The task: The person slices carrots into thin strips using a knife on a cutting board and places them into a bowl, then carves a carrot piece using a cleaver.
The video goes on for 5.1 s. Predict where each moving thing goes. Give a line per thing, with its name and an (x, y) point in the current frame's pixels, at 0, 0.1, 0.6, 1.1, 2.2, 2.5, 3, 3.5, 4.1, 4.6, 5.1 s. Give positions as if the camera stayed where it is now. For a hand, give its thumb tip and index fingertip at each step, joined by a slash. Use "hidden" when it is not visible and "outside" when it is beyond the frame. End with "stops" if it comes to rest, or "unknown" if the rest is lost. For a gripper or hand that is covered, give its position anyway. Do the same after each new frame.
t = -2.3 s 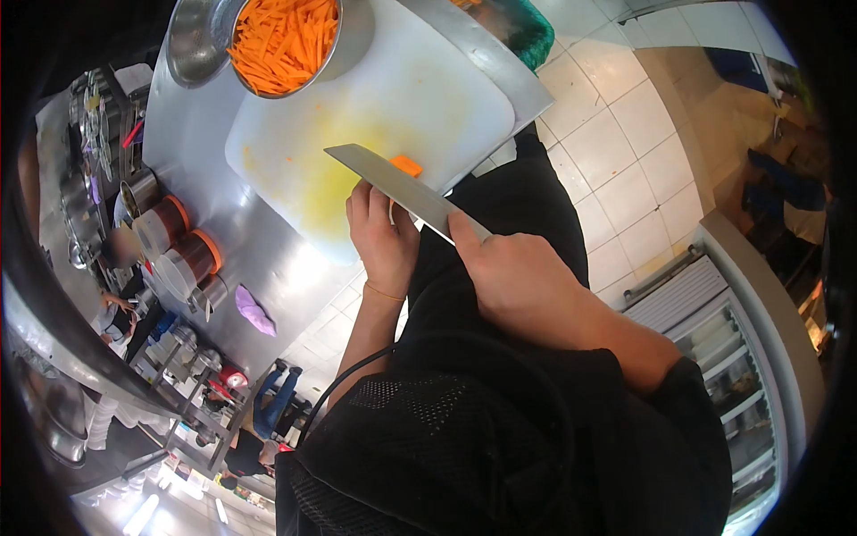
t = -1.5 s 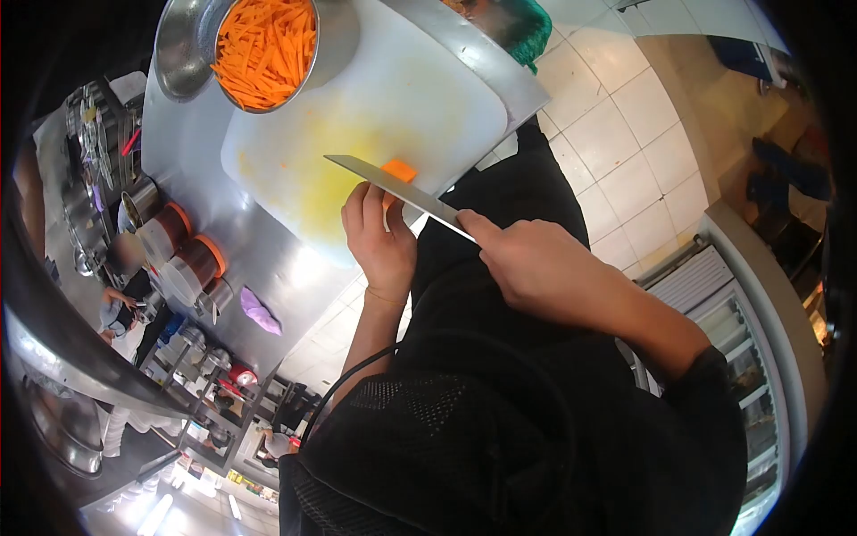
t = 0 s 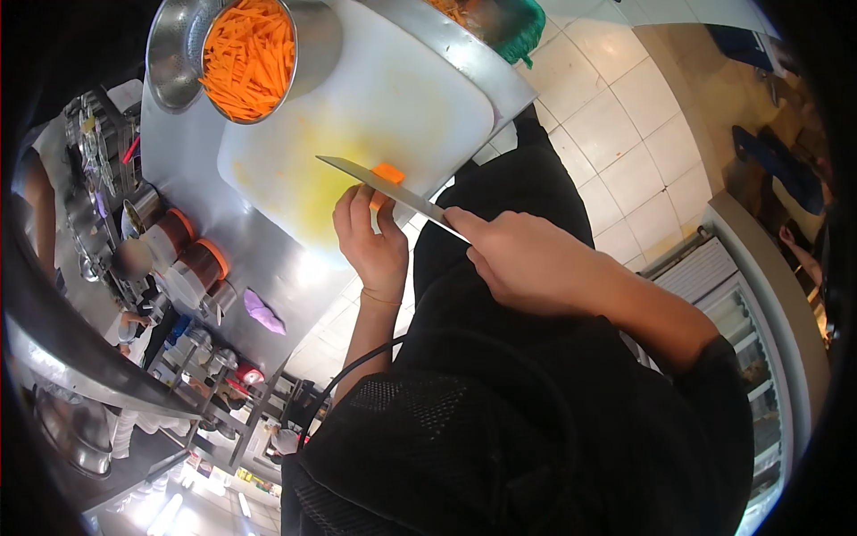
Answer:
steel cleaver: (399, 193) (396, 188) (398, 177) (384, 175) (449, 166) (418, 172) (413, 230) (400, 223) (373, 207) (372, 198) (380, 170)
carrot chunk: (384, 180) (383, 183) (381, 184) (381, 187) (362, 188) (369, 196) (378, 191) (378, 189) (380, 187) (378, 195) (375, 198)
left hand: (385, 200)/(373, 180) (383, 199)/(371, 179) (385, 199)/(374, 180) (385, 201)/(373, 176) (360, 195)/(329, 174) (371, 204)/(338, 186) (390, 208)/(365, 190) (385, 210)/(365, 194) (385, 211)/(369, 197) (384, 207)/(368, 193) (383, 208)/(359, 194)
right hand: (481, 252)/(461, 214) (475, 243)/(455, 206) (470, 226)/(451, 199) (447, 215)/(434, 196) (522, 227)/(499, 210) (488, 236)/(469, 192) (514, 280)/(485, 231) (502, 279)/(464, 227) (466, 248)/(448, 223) (452, 227)/(425, 196) (464, 201)/(434, 163)

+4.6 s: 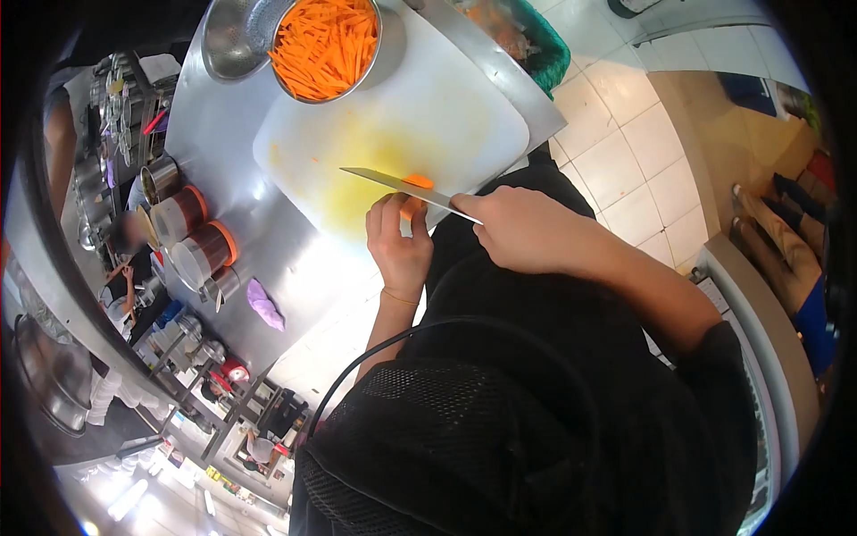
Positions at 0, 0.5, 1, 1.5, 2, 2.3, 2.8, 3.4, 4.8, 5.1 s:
steel cleaver: (416, 192) (432, 165) (465, 187) (445, 211) (447, 222) (442, 219) (428, 203) (427, 191) (480, 174) (458, 208)
small carrot slice: hidden (426, 145) (462, 141) stops
left hand: (419, 207)/(408, 191) (419, 207)/(401, 189) (432, 165)/(436, 152) (423, 200)/(399, 187) (423, 206)/(406, 191) (419, 205)/(406, 192) (417, 203)/(407, 190) (417, 202)/(405, 189) (425, 185)/(401, 170) (423, 200)/(396, 188)
right hand: (487, 226)/(463, 197) (503, 202)/(480, 167) (531, 218)/(500, 183) (533, 264)/(513, 224) (530, 275)/(513, 237) (520, 268)/(502, 232) (500, 240)/(480, 210) (491, 215)/(461, 189) (533, 233)/(518, 186) (527, 254)/(507, 221)

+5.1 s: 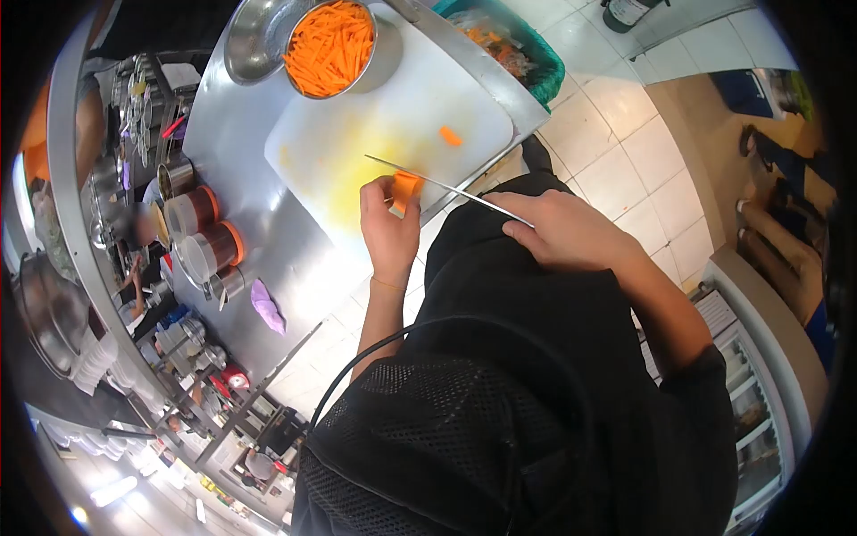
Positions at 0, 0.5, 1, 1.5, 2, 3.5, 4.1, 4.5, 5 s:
steel cleaver: (442, 186) (444, 184) (439, 179) (471, 160) (450, 186) (444, 192) (425, 187) (439, 141) (482, 160)
left hand: (416, 191)/(391, 179) (414, 192)/(395, 176) (413, 192)/(395, 176) (415, 189)/(394, 176) (414, 192)/(394, 178) (413, 192)/(395, 180) (414, 189)/(394, 178) (416, 192)/(392, 180) (399, 201)/(374, 169)
right hand: (509, 228)/(490, 199) (507, 210)/(493, 189) (507, 203)/(496, 191) (527, 210)/(511, 177) (522, 216)/(504, 191) (510, 224)/(494, 198) (498, 211)/(491, 190) (534, 200)/(510, 165) (534, 230)/(533, 189)

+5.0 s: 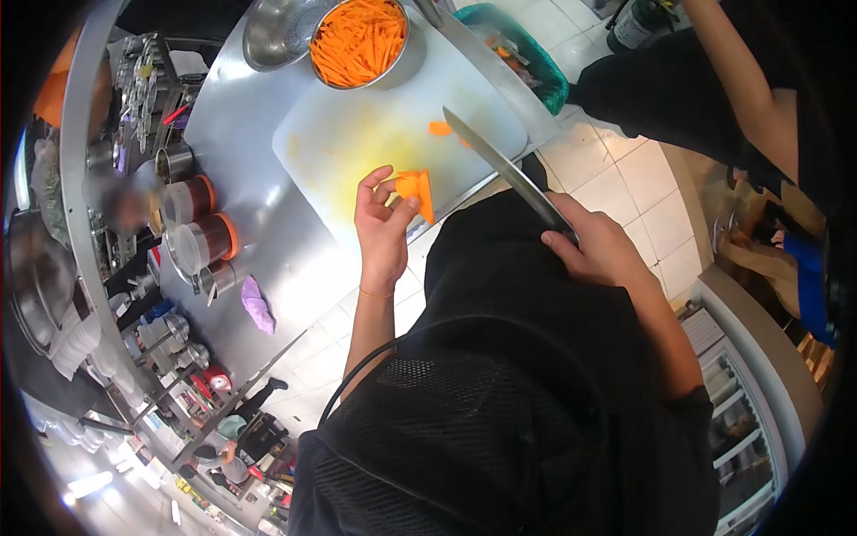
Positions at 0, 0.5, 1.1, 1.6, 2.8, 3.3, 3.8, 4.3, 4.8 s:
steel cleaver: (501, 162) (472, 188) (477, 185) (473, 189) (510, 142) (472, 141) (441, 147) (440, 157) (503, 121)
carrot chunk: (415, 192) (404, 217) (380, 224) (376, 207) (362, 205) stops
small carrot slice: (465, 141) (465, 141) (465, 141) (465, 141) (465, 141) (469, 144) (448, 151) (449, 154) hidden
left hand: (415, 197)/(391, 164) (416, 235)/(367, 172) (379, 238)/(347, 193) (377, 211)/(353, 190) (438, 154)/(445, 140) (452, 152)/(454, 139) (440, 155)/(437, 144) (434, 162)/(432, 153) (433, 159)/(425, 141)
right hand: (548, 231)/(547, 192) (532, 239)/(525, 207) (529, 233)/(524, 204) (526, 235)/(528, 210) (552, 202)/(550, 175) (524, 193)/(524, 173) (503, 190)/(502, 169) (513, 197)/(499, 173) (545, 153)/(545, 160)

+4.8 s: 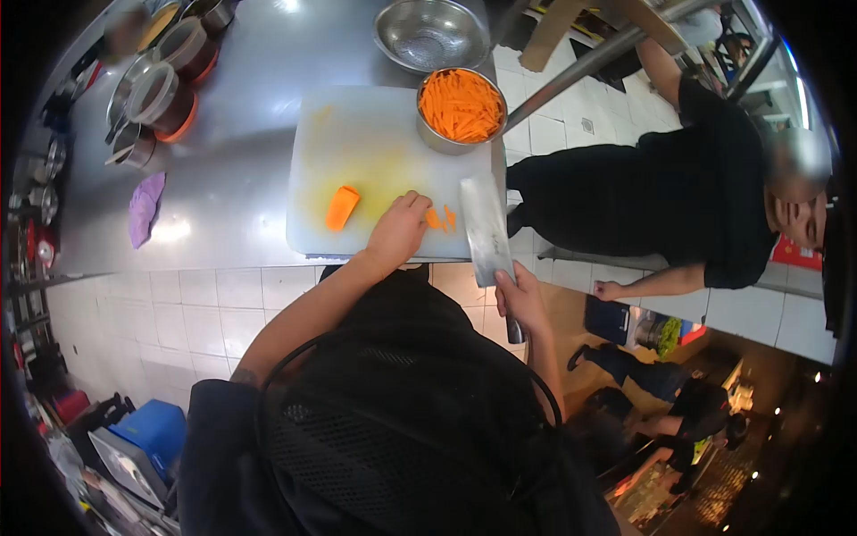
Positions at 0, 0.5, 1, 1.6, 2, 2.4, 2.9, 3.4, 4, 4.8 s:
steel cleaver: (486, 232) (464, 239) (512, 151) (429, 227) (417, 229) (401, 223) (384, 235) (366, 214) (384, 216) (393, 228)
carrot chunk: (343, 208) (343, 208) (343, 208) (351, 193) (360, 207) (359, 216) (351, 223) stops
small bunch of carrot strips: (441, 220) (445, 211) (455, 108) hidden hidden hidden hidden hidden hidden hidden
left hand: (421, 219)/(429, 203) (436, 208)/(444, 194) (484, 158)/(472, 110) (357, 194)/(349, 168) (350, 211)/(352, 173) (353, 230)/(346, 198) (353, 233)/(341, 213) stops
right hand: (498, 268)/(493, 273) (476, 277)/(470, 275) (510, 222)/(515, 187) (463, 287)/(458, 254) (448, 286)/(446, 253) (441, 273)/(439, 259) (426, 282)/(424, 267) (398, 261)/(401, 247) (413, 253)/(414, 259) (417, 263)/(411, 262)

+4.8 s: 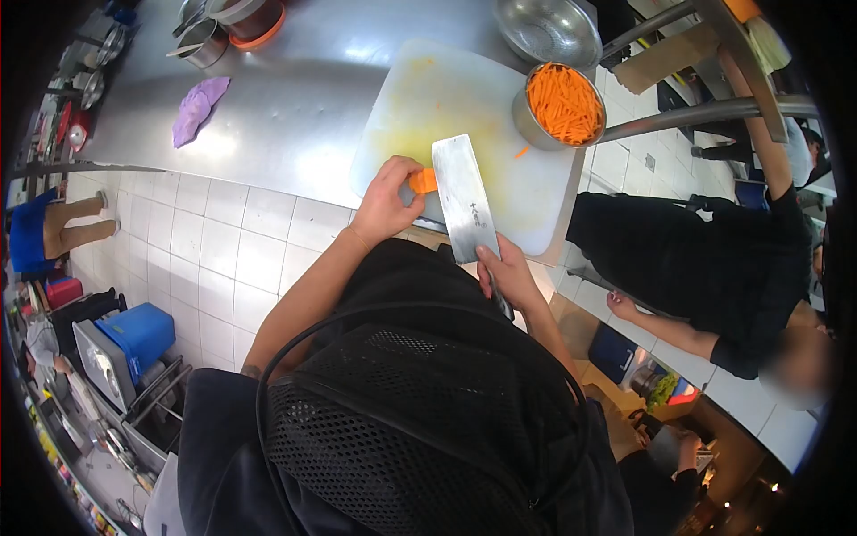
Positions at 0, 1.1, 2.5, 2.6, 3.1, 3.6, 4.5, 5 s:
steel cleaver: (465, 200) (459, 178) (450, 179) (449, 179) (453, 189) (448, 191) (495, 156) (466, 192)
right hand: (479, 242)/(471, 240) (470, 220)/(464, 220) (470, 237)/(478, 237) (469, 238)/(478, 237) (473, 256)/(480, 246) (470, 257)/(478, 248) (510, 221)/(518, 212) (488, 245)/(495, 243)

